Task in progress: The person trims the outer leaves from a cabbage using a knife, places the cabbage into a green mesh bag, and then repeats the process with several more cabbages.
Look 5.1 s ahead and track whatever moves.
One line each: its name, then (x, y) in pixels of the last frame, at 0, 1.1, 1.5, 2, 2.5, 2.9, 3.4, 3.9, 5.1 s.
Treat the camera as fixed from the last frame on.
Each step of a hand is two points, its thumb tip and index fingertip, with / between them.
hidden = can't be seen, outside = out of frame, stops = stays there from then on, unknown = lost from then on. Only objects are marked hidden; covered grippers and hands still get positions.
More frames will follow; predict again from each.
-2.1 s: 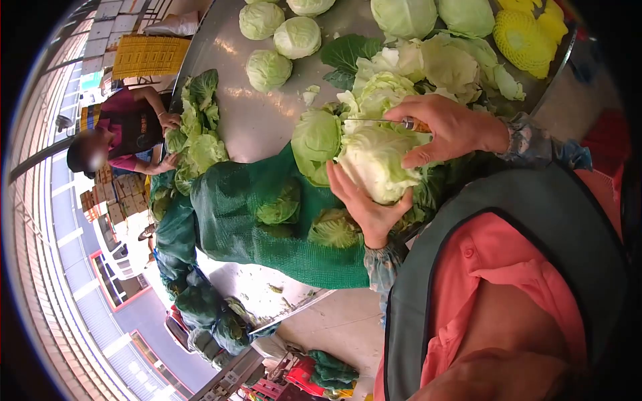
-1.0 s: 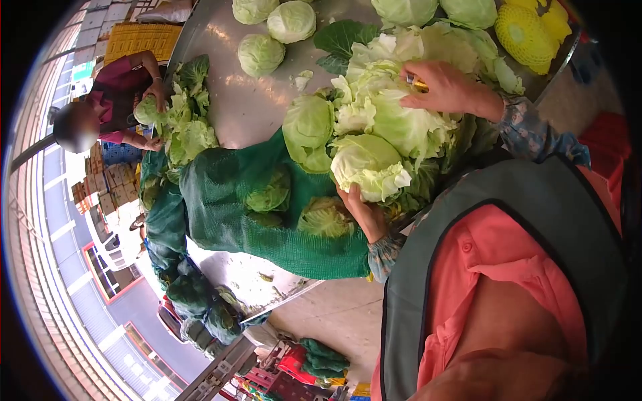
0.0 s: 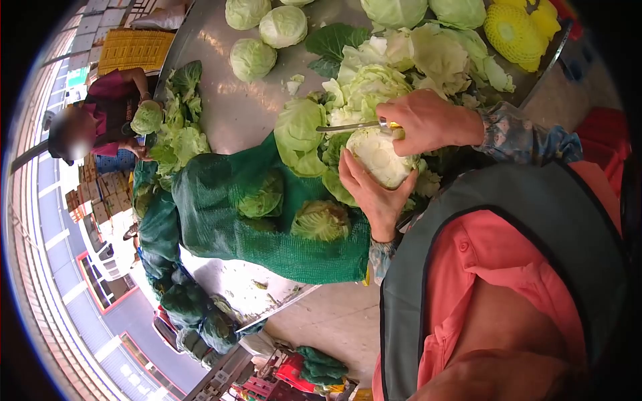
knife with yellow handle: (371, 125) (386, 107) (394, 124) (408, 91) (399, 141) (382, 126) (391, 93) (390, 111) (369, 172)
large pale cabbage: (381, 157) (339, 205) (380, 174) (394, 150) (380, 170) (345, 217) (401, 146) (402, 148) (345, 224)
left hand: (410, 171)/(345, 150) (330, 236)/(324, 204) (348, 201)/(323, 156) (361, 179)/(354, 167) (348, 181)/(360, 164) (330, 255)/(320, 210) (428, 167)/(362, 144) (427, 174)/(365, 142) (333, 262)/(318, 226)
right hand: (401, 140)/(395, 122) (413, 115)/(412, 102) (413, 171)/(391, 115) (423, 121)/(411, 105) (421, 156)/(406, 143) (403, 158)/(385, 119) (414, 122)/(413, 106) (423, 117)/(421, 106) (408, 207)/(382, 168)

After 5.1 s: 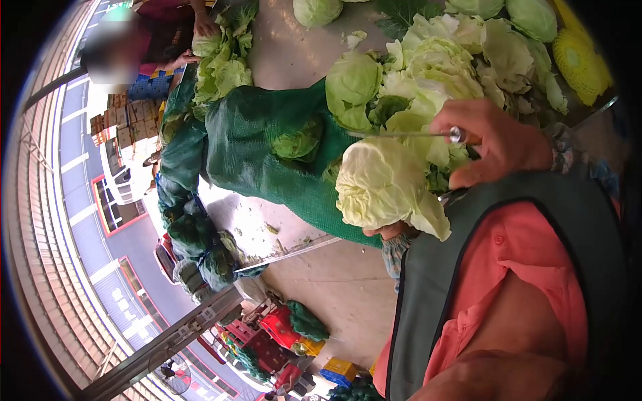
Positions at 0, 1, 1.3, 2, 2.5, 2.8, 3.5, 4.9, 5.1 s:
knife with yellow handle: (426, 134) (395, 161) (397, 148) (413, 142) (419, 120) (432, 114) (406, 142) (448, 167) (444, 159)
large pale cabbage: (379, 184) (411, 153) (422, 152) (424, 150) (427, 149) (430, 150) (442, 150) (441, 170) (440, 170)
left hand: (359, 219)/(351, 180) (414, 173)/(363, 144) (414, 173)/(381, 142) (414, 170)/(388, 141) (421, 171)/(390, 137) (421, 170)/(392, 136) (447, 163)/(409, 130) (425, 184)/(413, 141) (421, 188)/(411, 145)
right hand: (454, 180)/(439, 133) (428, 183)/(409, 137) (425, 152)/(425, 130) (437, 157)/(435, 134) (438, 151)/(428, 118) (433, 139)/(434, 121) (435, 145)/(425, 122) (470, 161)/(476, 130) (463, 148)/(473, 119)

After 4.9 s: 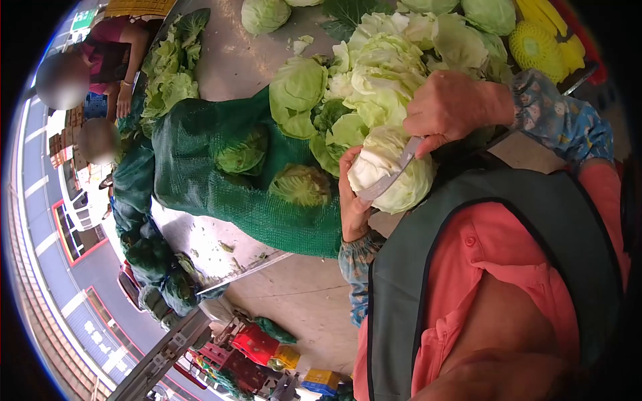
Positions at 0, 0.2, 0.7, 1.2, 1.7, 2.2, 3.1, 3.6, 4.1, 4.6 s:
knife with yellow handle: (399, 166) (394, 159) (392, 84) (486, 63) (464, 92) (472, 86) (299, 98) (318, 165) (303, 131) (348, 105)
large pale cabbage: (392, 170) (391, 171) (373, 167) (336, 13) outside hidden hidden hidden hidden hidden
green cabbage: (301, 186) (301, 186) (301, 186) (301, 186) (301, 186) (301, 186) (301, 186) (298, 193) (287, 181) (321, 144)
green mesh bag: (239, 165) (239, 165) (239, 165) (239, 165) (239, 165) (239, 165) (219, 173) (228, 172) (224, 173) (232, 160)
left hand: (376, 187)/(360, 143) (371, 192)/(358, 147) (362, 201)/(331, 151) (296, 30)/(300, 21) unknown
right hand: (423, 158)/(428, 125) (415, 145)/(423, 115) (412, 93)/(427, 93) (487, 83)/(486, 76) (470, 103)/(459, 94) (479, 96)/(468, 93) (296, 158)/(287, 152) (321, 189)/(328, 179) (309, 168)/(301, 143) (347, 132)/(352, 117)

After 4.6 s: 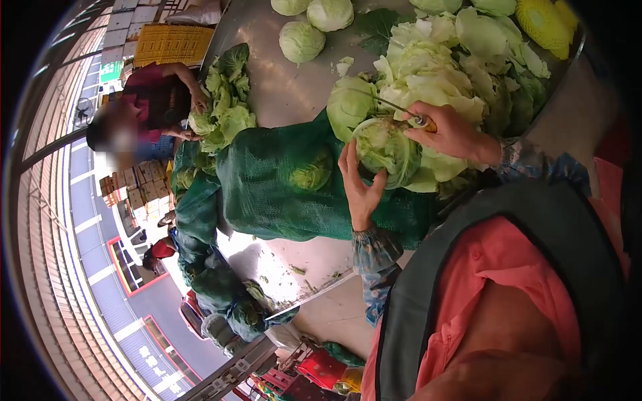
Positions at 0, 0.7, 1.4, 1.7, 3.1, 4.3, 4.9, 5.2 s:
knife with yellow handle: (403, 110) (400, 149) (391, 131) (393, 112) (375, 150) (405, 139) (393, 129) (392, 126)
green cabbage: (386, 151) (384, 153) (381, 150) (385, 155) (358, 177) (392, 170) (384, 158) (386, 158)
left hand: (382, 166)/(352, 143) (383, 155)/(347, 133) (374, 142)/(348, 131) (378, 150)/(352, 135) (370, 179)/(339, 190) (387, 191)/(364, 141) (411, 170)/(354, 160) (407, 168)/(352, 156)
right hand: (408, 135)/(409, 121) (412, 160)/(421, 154) (403, 141)/(413, 134) (397, 122)/(403, 118) (377, 170)/(374, 153) (409, 159)/(400, 134) (405, 152)/(398, 130) (408, 153)/(402, 133)

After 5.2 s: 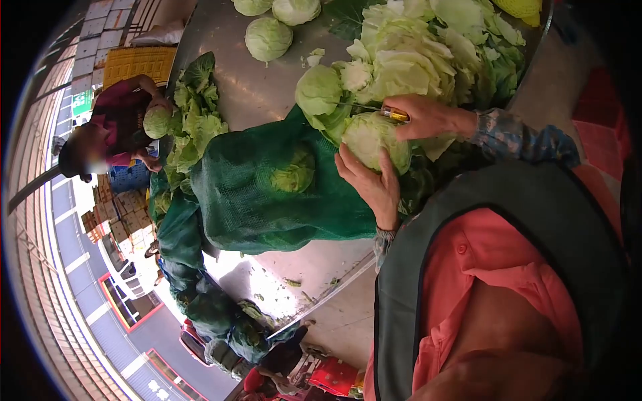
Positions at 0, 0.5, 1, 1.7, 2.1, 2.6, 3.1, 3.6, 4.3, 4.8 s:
knife with yellow handle: (377, 108) (381, 110) (385, 110) (352, 129) (354, 124) (342, 128) (349, 99) (359, 120) (353, 140) (373, 130)
green cabbage: (375, 143) (379, 144) (361, 167) (370, 159) (352, 173) (370, 151) (368, 156) (358, 186) (340, 196) (360, 174)
left hand: (399, 151)/(338, 145) (403, 157)/(344, 146) (371, 183)/(331, 176) (391, 177)/(337, 153) (340, 178)/(332, 178) (395, 163)/(344, 140) (392, 169)/(336, 153) (351, 192)/(329, 190) (303, 218)/(309, 184) (360, 206)/(328, 176)
right hand: (399, 134)/(388, 115) (391, 143)/(387, 113) (415, 127)/(402, 113) (367, 157)/(363, 129) (368, 142)/(361, 118) (371, 137)/(373, 120) (383, 103)/(371, 92) (389, 124)/(379, 114) (365, 156)/(368, 165) (374, 154)/(355, 133)

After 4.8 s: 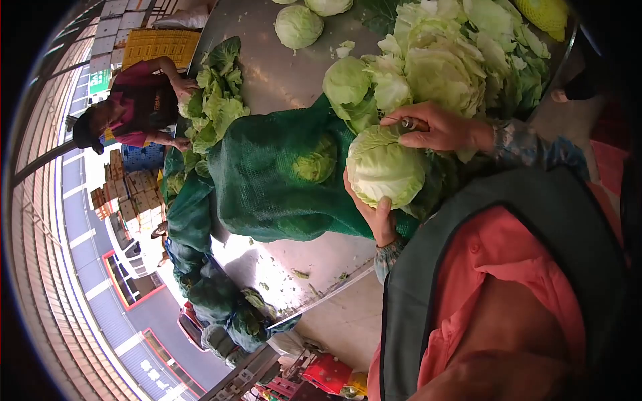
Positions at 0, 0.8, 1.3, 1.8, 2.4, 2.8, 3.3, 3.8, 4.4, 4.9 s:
knife with yellow handle: (403, 123) (415, 134) (397, 126) (421, 130) (415, 112) (394, 124) (402, 95) (382, 122) (398, 108) (373, 154)
green cabbage: (386, 166) (384, 156) (392, 152) (406, 141) (393, 173) (384, 183) (375, 185) (389, 165) (371, 189) (384, 160)
left hand: (384, 198)/(352, 166) (400, 163)/(354, 168) (399, 169)/(354, 140) (425, 153)/(372, 134) (410, 189)/(360, 177) (383, 193)/(356, 182) (371, 212)/(345, 188) (387, 175)/(354, 162) (352, 205)/(352, 190) (399, 170)/(353, 156)
right hand: (403, 147)/(385, 125) (411, 154)/(412, 132) (411, 139)/(418, 130) (435, 139)/(451, 137) (423, 123)/(436, 122) (415, 140)/(415, 129) (421, 114)/(416, 96) (399, 136)/(406, 129) (415, 120)/(422, 114) (399, 168)/(390, 146)

